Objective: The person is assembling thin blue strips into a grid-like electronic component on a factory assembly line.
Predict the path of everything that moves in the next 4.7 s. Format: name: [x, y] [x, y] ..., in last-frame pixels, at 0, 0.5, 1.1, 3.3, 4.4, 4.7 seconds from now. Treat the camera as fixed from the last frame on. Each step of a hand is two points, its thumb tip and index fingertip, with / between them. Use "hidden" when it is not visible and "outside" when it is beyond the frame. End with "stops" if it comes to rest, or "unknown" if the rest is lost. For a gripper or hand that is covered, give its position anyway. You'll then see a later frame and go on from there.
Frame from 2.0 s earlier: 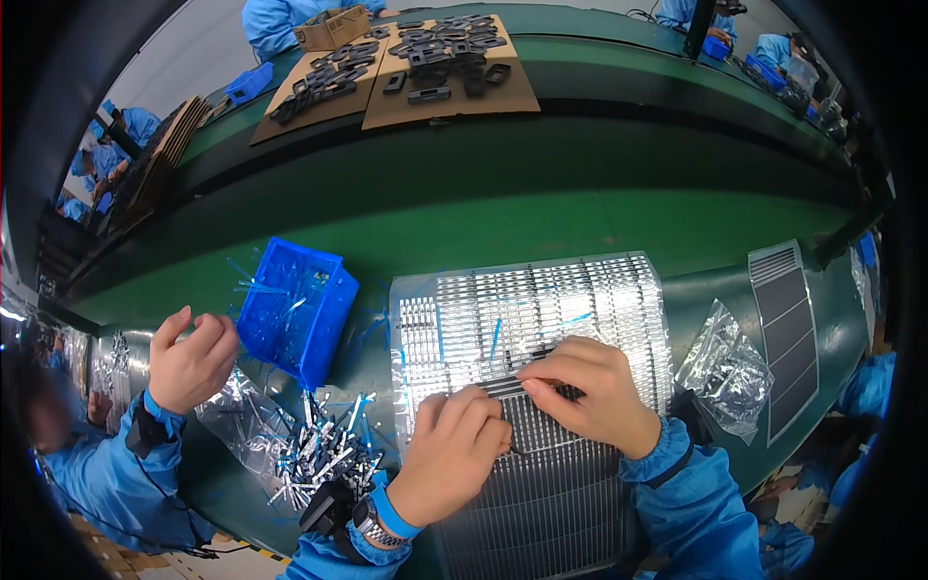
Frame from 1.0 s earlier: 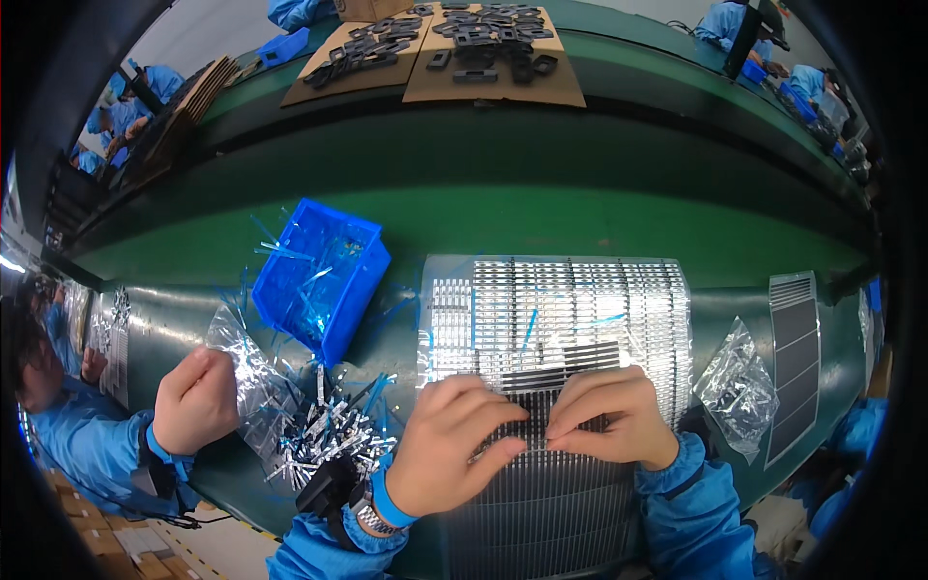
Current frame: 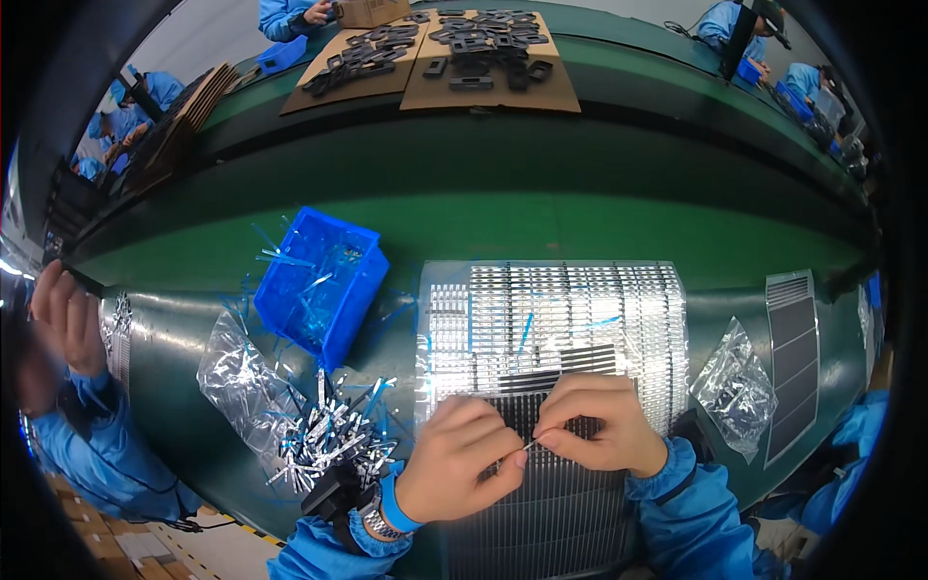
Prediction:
thin silver strip with blue film: [531, 445] [514, 436] [536, 459] [531, 366] [531, 390] [530, 390]
left hand: [523, 456]/[516, 451] [519, 441]/[512, 433] [528, 464]/[528, 453] [391, 391]/[389, 346] [490, 433]/[499, 401] [490, 434]/[500, 404]
right hand: [538, 441]/[538, 429] [534, 437]/[531, 429] [538, 438]/[534, 430] [561, 371]/[567, 364] [572, 384]/[573, 372] [571, 385]/[572, 372]

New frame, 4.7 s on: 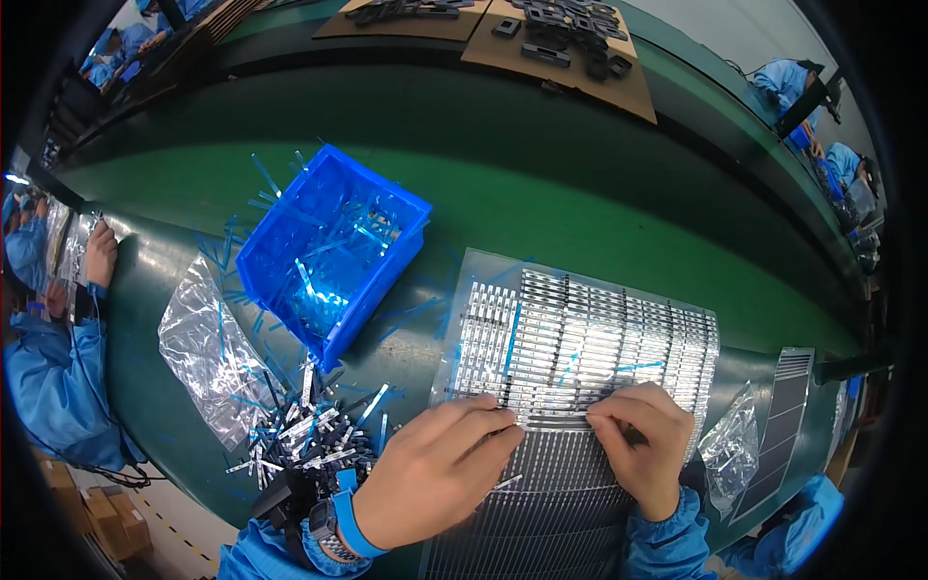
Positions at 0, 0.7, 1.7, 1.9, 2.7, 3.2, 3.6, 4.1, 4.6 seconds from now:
thin silver strip with blue film: [506, 483] [506, 483] hidden hidden hidden [491, 486] [491, 477] [487, 468] hidden
left hand: [500, 463]/[520, 434] [501, 459]/[522, 432] [528, 455]/[558, 410] [530, 457]/[560, 412] [519, 458]/[541, 420] [465, 505]/[462, 486] [463, 483]/[464, 481] [459, 474]/[461, 472] [484, 463]/[504, 465]
right hand: [592, 420]/[598, 408] [590, 420]/[596, 407] [591, 409]/[593, 398] [587, 409]/[588, 395] [597, 414]/[590, 409] [596, 409]/[587, 403] [590, 408]/[582, 405] [588, 409]/[580, 406] [595, 431]/[600, 416]

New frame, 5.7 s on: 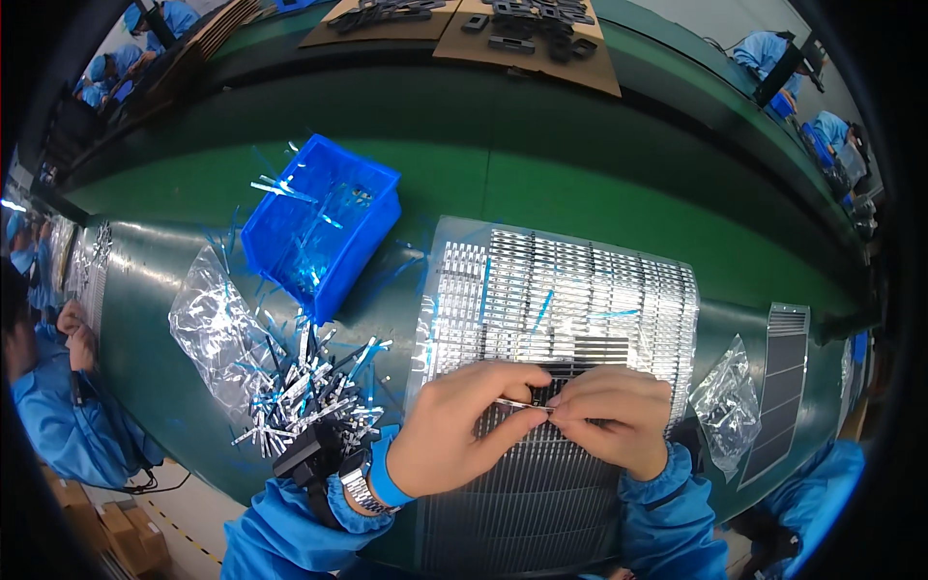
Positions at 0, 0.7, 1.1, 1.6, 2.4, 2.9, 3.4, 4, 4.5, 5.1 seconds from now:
thin silver strip with blue film: [525, 405] [540, 407] [559, 440] [556, 426] [552, 404] [577, 369] [546, 358] [541, 369] stops
left hand: [539, 413]/[537, 384] [537, 414]/[534, 401] [546, 435]/[543, 424] [540, 442]/[539, 439] [525, 415]/[527, 405] [286, 448]/[284, 413] [471, 387]/[485, 354] [491, 409]/[504, 375] stops
right hand: [550, 420]/[558, 407] [557, 410]/[555, 400] [556, 425]/[556, 416] [554, 418]/[549, 405] [559, 409]/[570, 392] [603, 363]/[612, 359] [579, 361]/[584, 353] [582, 376]/[586, 366] unknown

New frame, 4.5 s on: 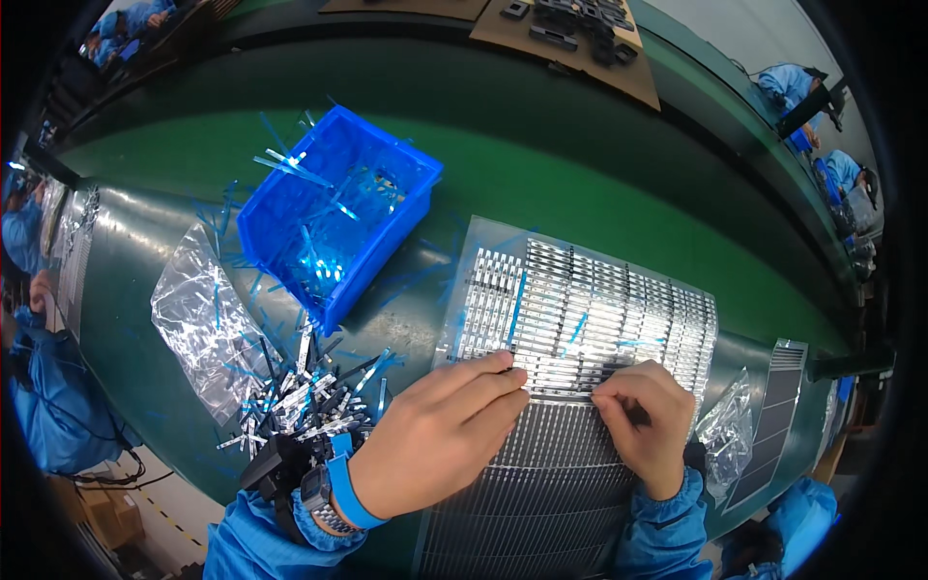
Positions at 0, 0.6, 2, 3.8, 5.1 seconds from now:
left hand: [505, 428]/[525, 396] [506, 427]/[526, 396] [527, 450]/[560, 396] [463, 479]/[482, 439] [465, 475]/[480, 445]

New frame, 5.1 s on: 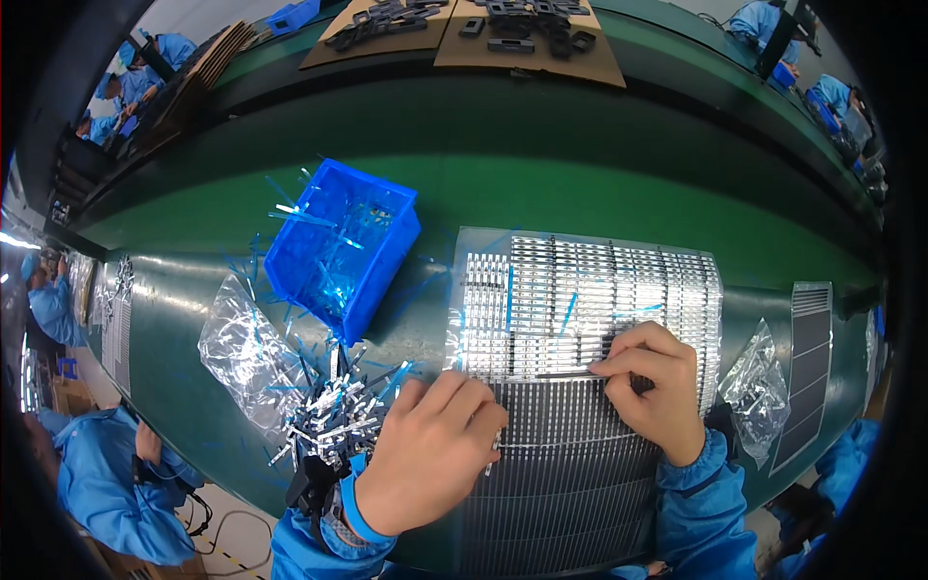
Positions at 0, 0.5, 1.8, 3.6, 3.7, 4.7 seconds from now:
thin silver strip with blue film: [494, 448] [492, 468] [550, 425] [560, 416] [552, 418] [573, 360]
left hand: [491, 461]/[498, 429] [494, 462]/[498, 448] [548, 430]/[547, 417] [527, 430]/[529, 426] [526, 432]/[527, 427] [502, 410]/[517, 365]
right hand: [613, 375]/[600, 369] [613, 375]/[600, 367] [561, 430]/[565, 417] [578, 418]/[582, 402] [572, 416]/[578, 404] [613, 360]/[620, 353]

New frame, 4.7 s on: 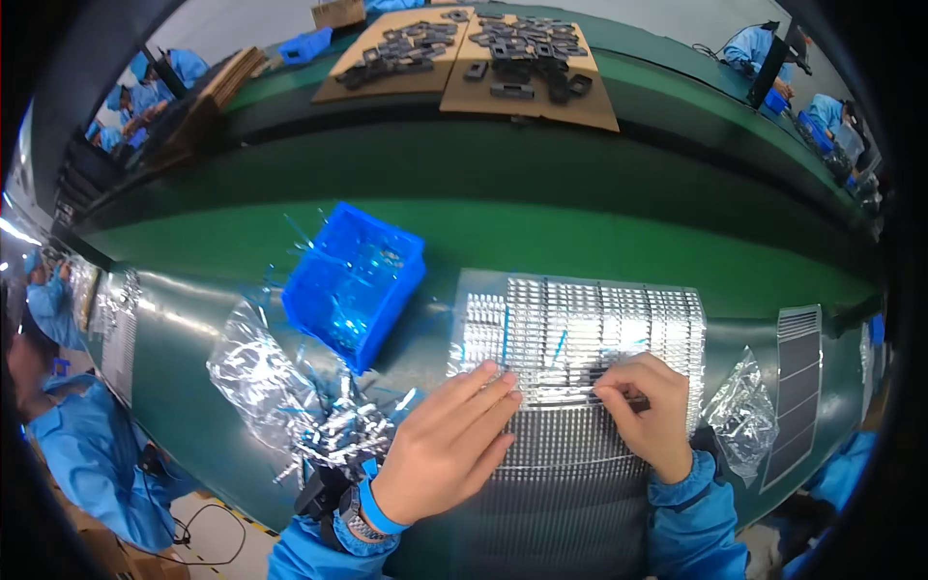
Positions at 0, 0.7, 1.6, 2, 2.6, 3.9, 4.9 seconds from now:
thin silver strip with blue film: [566, 390] [562, 409] [558, 409] [557, 409] [560, 407] hidden hidden
left hand: [500, 435]/[514, 394] [513, 448]/[528, 411] [513, 447]/[526, 413] [511, 449]/[526, 413] [497, 445]/[551, 408] [402, 456]/[397, 441] [366, 470]/[352, 433]
right hand: [603, 389]/[609, 383] [598, 411]/[601, 402] [596, 411]/[599, 403] [593, 411]/[596, 399] [593, 411]/[594, 400] [590, 392]/[595, 381] [585, 396]/[589, 392]

